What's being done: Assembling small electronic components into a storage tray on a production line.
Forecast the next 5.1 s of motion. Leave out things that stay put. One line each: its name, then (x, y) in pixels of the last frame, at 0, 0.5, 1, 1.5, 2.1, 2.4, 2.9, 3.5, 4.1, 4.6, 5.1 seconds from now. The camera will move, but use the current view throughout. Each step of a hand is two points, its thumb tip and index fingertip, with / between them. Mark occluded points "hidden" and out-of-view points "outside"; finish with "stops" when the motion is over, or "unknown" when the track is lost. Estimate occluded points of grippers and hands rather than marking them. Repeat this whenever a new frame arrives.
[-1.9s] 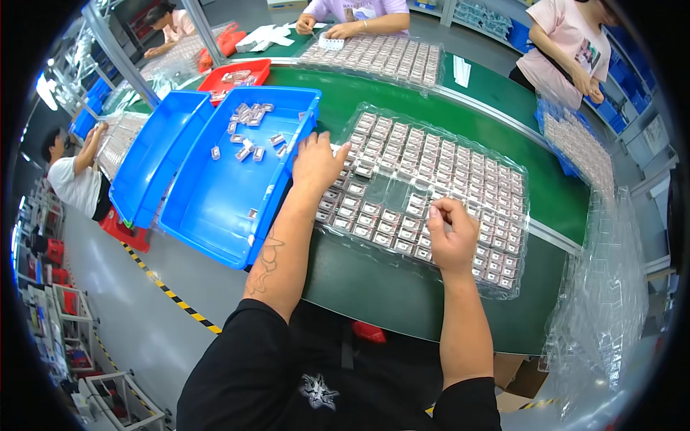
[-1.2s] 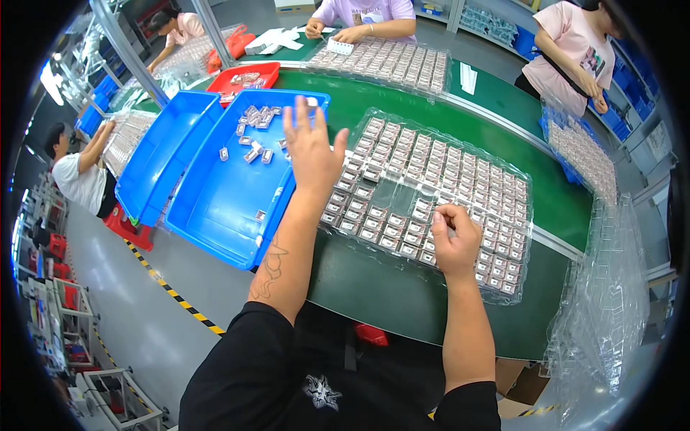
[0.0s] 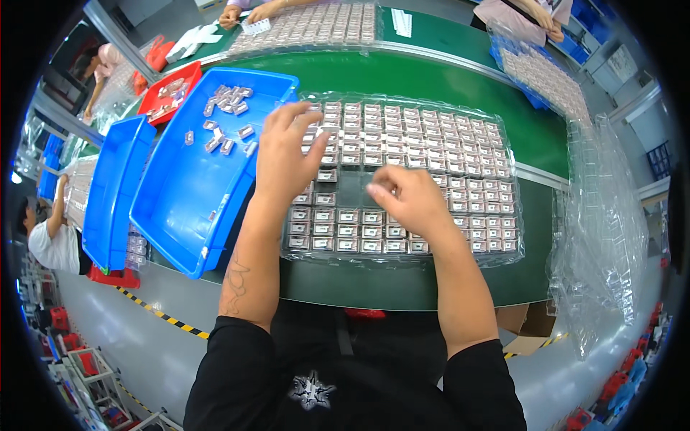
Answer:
small white and silver component: hidden (405, 189) (392, 177) (377, 170) (372, 164) stops
left hand: (324, 141)/(320, 122) (385, 205)/(404, 175) (385, 193)/(386, 171) (376, 184)/(375, 157) (368, 169)/(373, 149) (366, 166)/(371, 147) (368, 167)/(372, 147) (370, 166)/(376, 150) stops
right hand: (373, 189)/(380, 183) (437, 145)/(395, 142) (428, 155)/(393, 154) (392, 172)/(384, 170) (382, 181)/(378, 180) stops

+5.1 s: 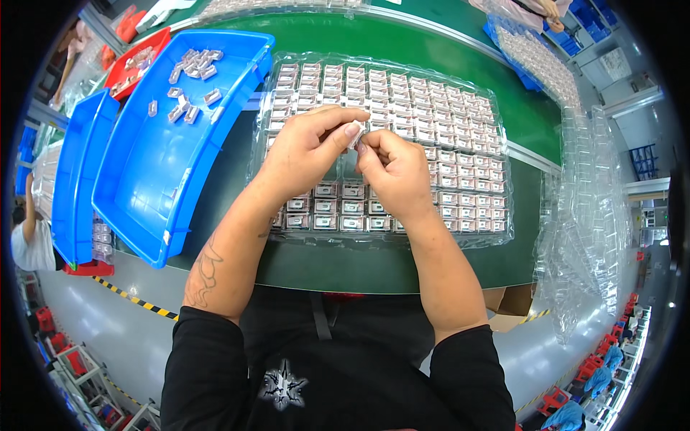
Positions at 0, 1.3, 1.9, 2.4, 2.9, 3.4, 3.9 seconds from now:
small white and silver component: (356, 134) (356, 129) (351, 137) (346, 142) (338, 121) (353, 126) (358, 130)
left hand: (355, 129)/(364, 119) (352, 129)/(365, 111) (345, 125)/(362, 116) (344, 116)/(359, 124) (334, 103)/(353, 110) (348, 117)/(363, 113) (354, 123)/(365, 115)
right hand: (362, 153)/(361, 153) (358, 150)/(356, 151) (365, 153)/(368, 152) (364, 152)/(364, 153) (368, 145)/(370, 142) stops

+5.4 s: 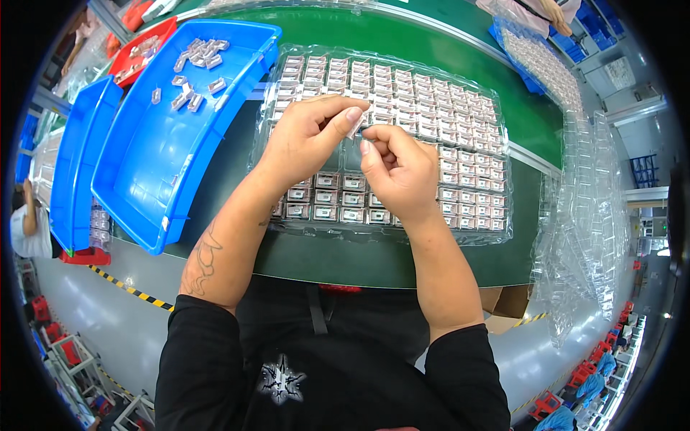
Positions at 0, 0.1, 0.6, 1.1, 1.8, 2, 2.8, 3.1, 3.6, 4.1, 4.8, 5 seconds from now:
small white and silver component: (357, 123) (356, 124) (355, 143) (359, 129) hidden hidden hidden hidden hidden hidden hidden hidden
small white and silver component: hidden hidden hidden hidden hidden hidden hidden hidden hidden (376, 123) (382, 141) (380, 143)
bunch of small white components: hidden hidden hidden hidden hidden hidden hidden hidden hidden (373, 150) (393, 172) (389, 171)
left hand: (356, 113)/(365, 109) (356, 115)/(364, 113) (362, 127)/(362, 115) (362, 112)/(370, 112) (302, 111)/(311, 105) (305, 118)/(312, 108) (287, 107)/(294, 92) (272, 92)/(273, 89) (252, 71)/(255, 66) (358, 149)/(366, 141) (365, 156)/(382, 128) (351, 149)/(377, 129)
right hand: (365, 148)/(368, 142) (366, 146)/(369, 144) (376, 148)/(378, 148) (397, 130)/(396, 134) (387, 129)/(389, 135) (383, 132)/(385, 139) (332, 136)/(341, 140) (320, 120)/(327, 128) (326, 101)/(330, 108) (390, 109)/(358, 118) (399, 119)/(369, 134) (399, 118)/(365, 133)

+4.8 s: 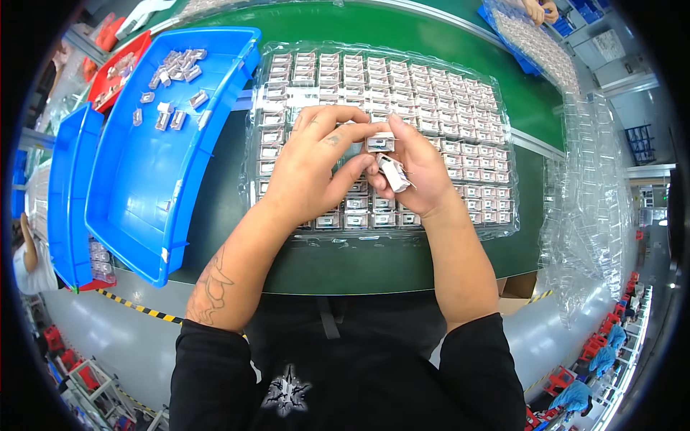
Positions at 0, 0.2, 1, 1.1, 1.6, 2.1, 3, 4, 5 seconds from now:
small white and silver component: (379, 142) (377, 144) (363, 142) (358, 128) (350, 120) (343, 116) (346, 127) (334, 125) (346, 137)
bunch of small white components: (394, 173) (389, 173) (386, 173) (388, 170) (386, 158) hidden hidden hidden (388, 153)
left hand: (363, 160)/(379, 129) (347, 154)/(373, 131) (352, 157)/(364, 131) (349, 143)/(351, 118) (344, 140)/(338, 115) (334, 135)/(327, 111) (338, 141)/(341, 101) (330, 129)/(341, 109) (351, 154)/(350, 122)
right hand: (396, 116)/(364, 135) (395, 115)/(360, 134) (390, 112)/(356, 143) (400, 107)/(353, 136) (409, 107)/(369, 120) (361, 132)/(362, 121) (363, 139)/(364, 125) (367, 140)/(371, 133) (362, 141)/(366, 134)

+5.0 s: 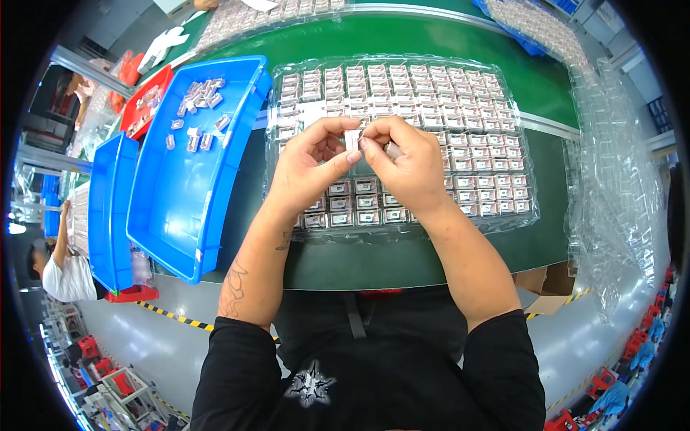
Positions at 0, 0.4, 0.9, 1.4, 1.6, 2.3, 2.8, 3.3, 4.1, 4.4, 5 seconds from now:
small white and silver component: (353, 141) (345, 133) (341, 136) (343, 133) (340, 132) (349, 141) (348, 148) (351, 147) (354, 142) (354, 139) (348, 135)
left hand: (359, 156)/(356, 127) (349, 148)/(347, 119) (341, 146)/(337, 119) (341, 144)/(337, 115) (338, 140)/(336, 113) (345, 146)/(352, 118) (340, 139)/(357, 126) (343, 141)/(361, 128) (355, 149)/(361, 129) (354, 150)/(360, 129) (338, 139)/(347, 115)
right hand: (367, 143)/(369, 136) (362, 144)/(370, 138) (361, 147)/(370, 141) (361, 151)/(367, 142) (360, 150)/(367, 142) (361, 147)/(366, 142) (363, 149)/(369, 146) (373, 135)/(377, 136) (367, 148)/(367, 139) (359, 151)/(368, 145) (354, 159)/(364, 156)

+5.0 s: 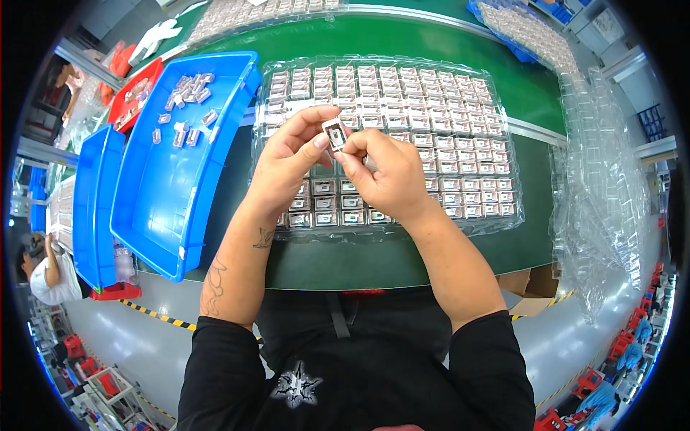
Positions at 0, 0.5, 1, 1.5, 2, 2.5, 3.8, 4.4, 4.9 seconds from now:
small white and silver component: (335, 135) (334, 136) (325, 129) (315, 124) (292, 126) (307, 127) (305, 127) stops
left hand: (326, 139)/(335, 115) (322, 139)/(334, 119) (318, 136)/(323, 114) (318, 141)/(315, 118) (291, 139)/(288, 117) (308, 135)/(303, 120) stops
right hand: (341, 160)/(351, 157) (342, 160)/(352, 160) (346, 156)/(344, 128) (346, 147)/(354, 140) (327, 135)/(336, 139) (313, 130)/(331, 139) (320, 118)/(334, 135) (309, 121)/(325, 132) (312, 126)/(327, 135)

